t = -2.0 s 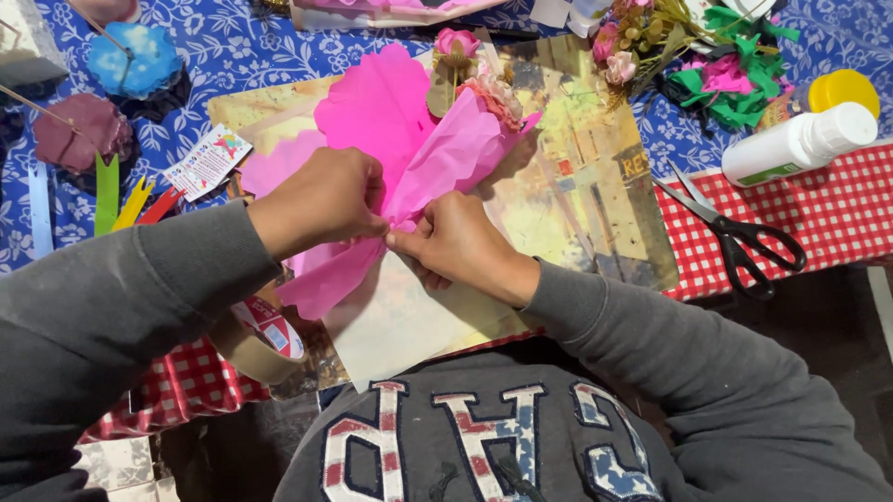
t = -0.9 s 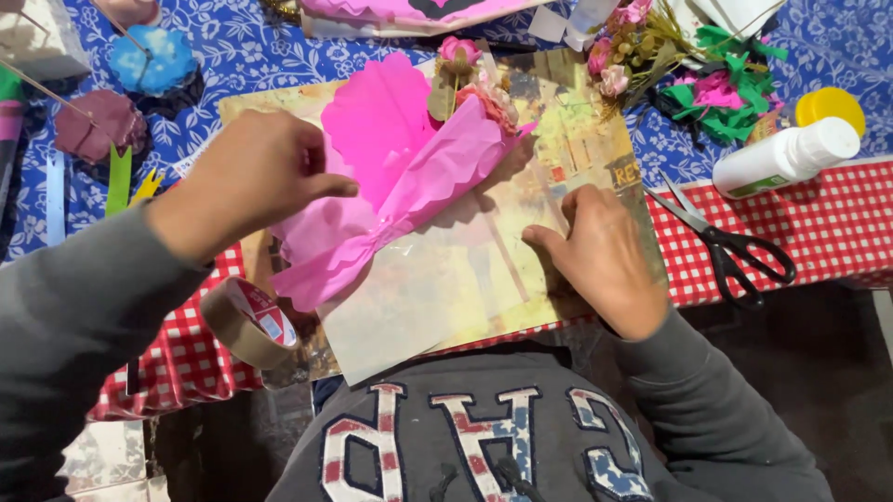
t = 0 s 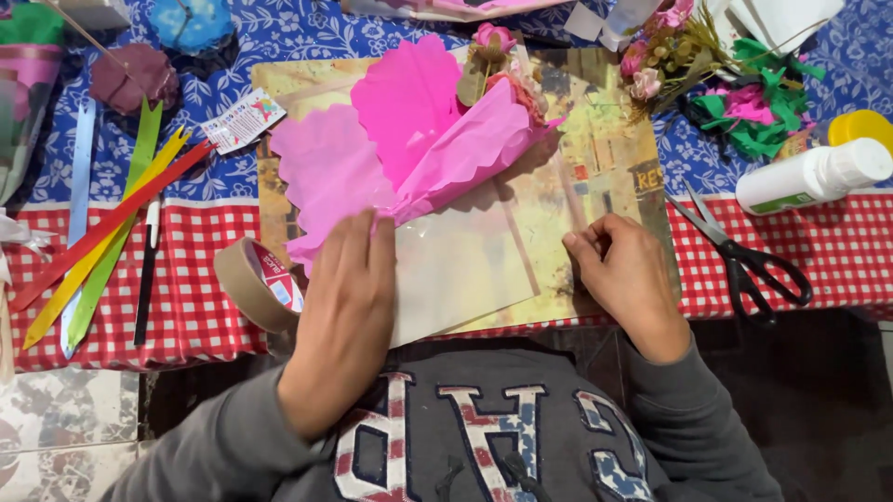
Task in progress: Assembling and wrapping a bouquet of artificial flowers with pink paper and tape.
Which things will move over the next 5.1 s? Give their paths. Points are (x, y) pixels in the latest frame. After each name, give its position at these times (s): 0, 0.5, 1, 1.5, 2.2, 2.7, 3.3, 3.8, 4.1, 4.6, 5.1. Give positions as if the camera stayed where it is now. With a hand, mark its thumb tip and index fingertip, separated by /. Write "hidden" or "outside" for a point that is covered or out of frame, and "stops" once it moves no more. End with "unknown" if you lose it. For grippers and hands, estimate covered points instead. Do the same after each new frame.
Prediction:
artificial flower bouquet in pink and translucent wrapping paper: (430, 170) (430, 183) (437, 196) (443, 199) (444, 201) (443, 194) (446, 189) (447, 189) (463, 191) (471, 188) (474, 186)
left hand: (381, 273)/(383, 215) (396, 272)/(386, 265) (412, 269)/(392, 265) (425, 257)/(398, 269) (398, 303)/(390, 278) (443, 347)/(437, 298) (435, 342)/(420, 313) (365, 266)/(362, 251) (325, 212)/(313, 192) (350, 224)/(318, 204) (372, 278)/(386, 261)
right hand: (569, 237)/(591, 242) (593, 219)/(610, 222) (476, 353)/(447, 283) (494, 321)/(444, 299) (484, 323)/(452, 300) (486, 336)/(457, 317) (486, 340)/(457, 318) (464, 362)/(429, 328) (393, 335)/(402, 308) (456, 381)/(445, 331) (499, 350)/(453, 321)

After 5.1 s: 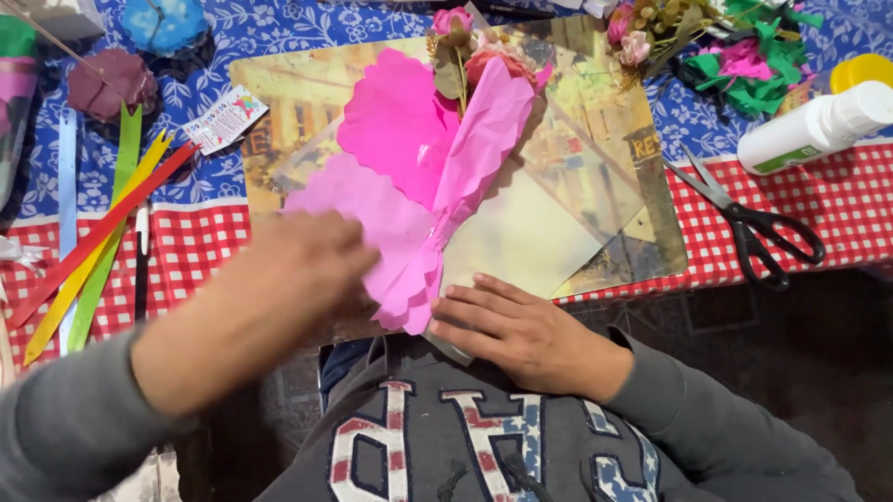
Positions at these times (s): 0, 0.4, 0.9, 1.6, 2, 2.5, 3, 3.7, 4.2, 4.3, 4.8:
artificial flower bouquet in pink and translucent wrapping paper: (437, 188) (429, 194) (426, 188) (423, 188) (420, 185) (421, 183) (419, 184) stops
left hand: (345, 288)/(359, 269) (391, 361)/(416, 298) (405, 345)/(414, 301) (409, 310)/(397, 274) (450, 344)/(446, 273) (462, 366)/(447, 275) (461, 364)/(444, 269) (419, 352)/(400, 240) (395, 345)/(406, 302) (410, 339)/(421, 292) (433, 321)/(421, 285)
right hand: (485, 350)/(434, 325) (480, 340)/(439, 314) (484, 322)/(451, 307) (447, 265)/(456, 242) (457, 257)/(464, 240) (466, 329)/(458, 282) (474, 347)/(467, 297) (431, 383)/(421, 281) (429, 373)/(414, 278) (429, 357)/(415, 279) (517, 318)/(492, 286)

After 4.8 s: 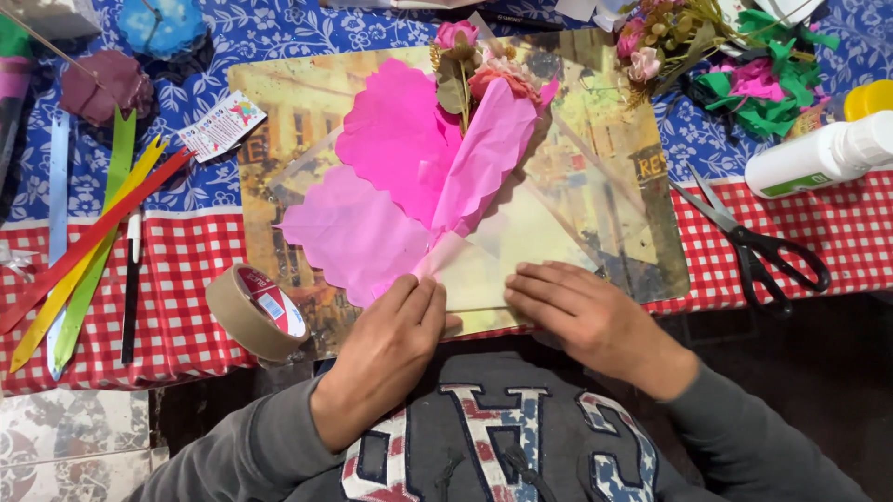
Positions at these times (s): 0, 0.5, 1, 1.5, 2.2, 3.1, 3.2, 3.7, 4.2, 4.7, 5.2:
artificial flower bouquet in pink and translucent wrapping paper: (435, 184) (436, 184) (437, 186) (435, 184) (433, 187) (412, 183) (412, 183) (413, 182) (410, 174) (418, 172) (431, 177)
left hand: (449, 323)/(439, 287) (452, 322)/(437, 282) (433, 338)/(435, 297) (433, 336)/(429, 299) (465, 329)/(429, 308) (430, 301)/(402, 259) (428, 298)/(404, 265) (414, 279)/(403, 273) (411, 272)/(397, 272) (411, 278)/(402, 274) (421, 298)/(412, 290)
right hand: (533, 324)/(509, 291) (540, 292)/(519, 277) (518, 196)/(521, 170) (551, 122)/(589, 76) (560, 239)/(551, 243) (436, 162)/(432, 151) (431, 159)/(429, 146) (454, 195)/(414, 139) (441, 197)/(405, 192) (442, 241)/(438, 237) (463, 251)/(452, 245)

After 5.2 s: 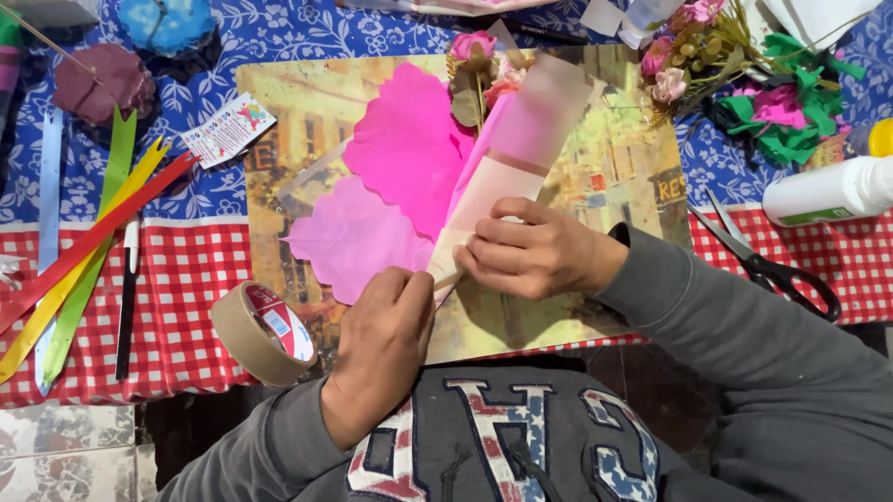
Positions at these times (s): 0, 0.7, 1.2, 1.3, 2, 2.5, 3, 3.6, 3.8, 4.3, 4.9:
artificial flower bouquet in pink and translucent wrapping paper: (446, 181) (447, 183) (450, 185) (449, 185) (448, 177) (451, 180) (455, 179) (454, 178) (454, 178) (458, 179) (472, 175)
left hand: (432, 301)/(424, 293) (417, 331)/(433, 280) (426, 322)/(435, 274) (418, 332)/(434, 272) (422, 329)/(430, 270) (390, 384)/(407, 343) (315, 196)/(295, 180) (318, 189)/(306, 180) (323, 139)/(301, 181) (370, 132)/(365, 184) (432, 320)/(396, 248)
right hand: (477, 255)/(467, 250) (479, 291)/(458, 242) (458, 321)/(446, 270) (463, 315)/(452, 269) (438, 337)/(439, 252) (433, 348)/(419, 267) (432, 354)/(422, 268) (432, 354)/(422, 266) (432, 356)/(422, 267) (430, 356)/(420, 268) (429, 347)/(419, 266)

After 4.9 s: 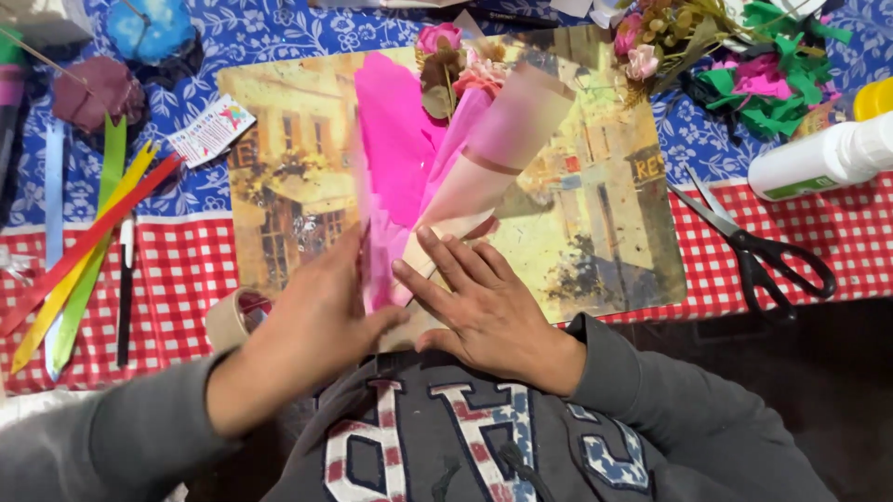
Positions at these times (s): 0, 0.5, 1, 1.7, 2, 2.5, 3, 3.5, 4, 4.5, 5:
artificial flower bouquet in pink and translucent wrapping paper: (444, 170) (437, 167) (449, 181) (459, 194) (461, 192) (460, 186) (464, 184) (466, 192) (480, 225) (520, 197) (514, 193)
left hand: (413, 311)/(376, 244) (389, 267)/(363, 246) (407, 289)/(403, 265) (401, 292)/(397, 277) (406, 288)/(398, 277) (426, 282)/(393, 264) (429, 276)/(404, 256) (433, 281)/(431, 258) (455, 319)/(466, 293) (474, 323)/(493, 312) (498, 316)/(503, 303)
right hand: (414, 338)/(399, 261) (415, 336)/(412, 253) (418, 340)/(418, 276) (441, 323)/(425, 284) (464, 320)/(454, 294) (469, 303)/(449, 268) (460, 314)/(455, 267) (475, 305)/(461, 252) (540, 209)/(473, 211) (684, 116)/(523, 90) (716, 122)/(582, 132)

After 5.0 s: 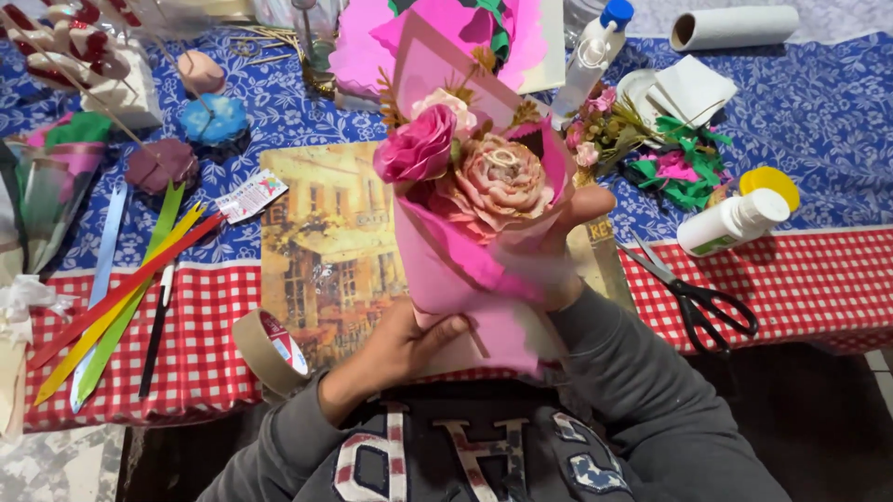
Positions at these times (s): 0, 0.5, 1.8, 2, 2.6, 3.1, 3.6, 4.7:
artificial flower bouquet in pink and translucent wrapping paper: (472, 216) (404, 205) (394, 219) (371, 200) (382, 180) (398, 195) (459, 193) (458, 257)
left hand: (464, 328)/(469, 320) (440, 312)/(453, 302) (419, 331)/(429, 321) (423, 325)/(435, 317) (435, 343)/(444, 309) (426, 350)/(440, 306) (444, 348)/(453, 322) (418, 377)/(433, 364)
right hand: (612, 157)/(517, 163) (620, 232)/(464, 156) (436, 325)/(443, 304) (436, 334)/(443, 308) (429, 328)/(434, 300) (427, 305)/(471, 228) (416, 315)/(390, 285) (433, 323)/(415, 318)

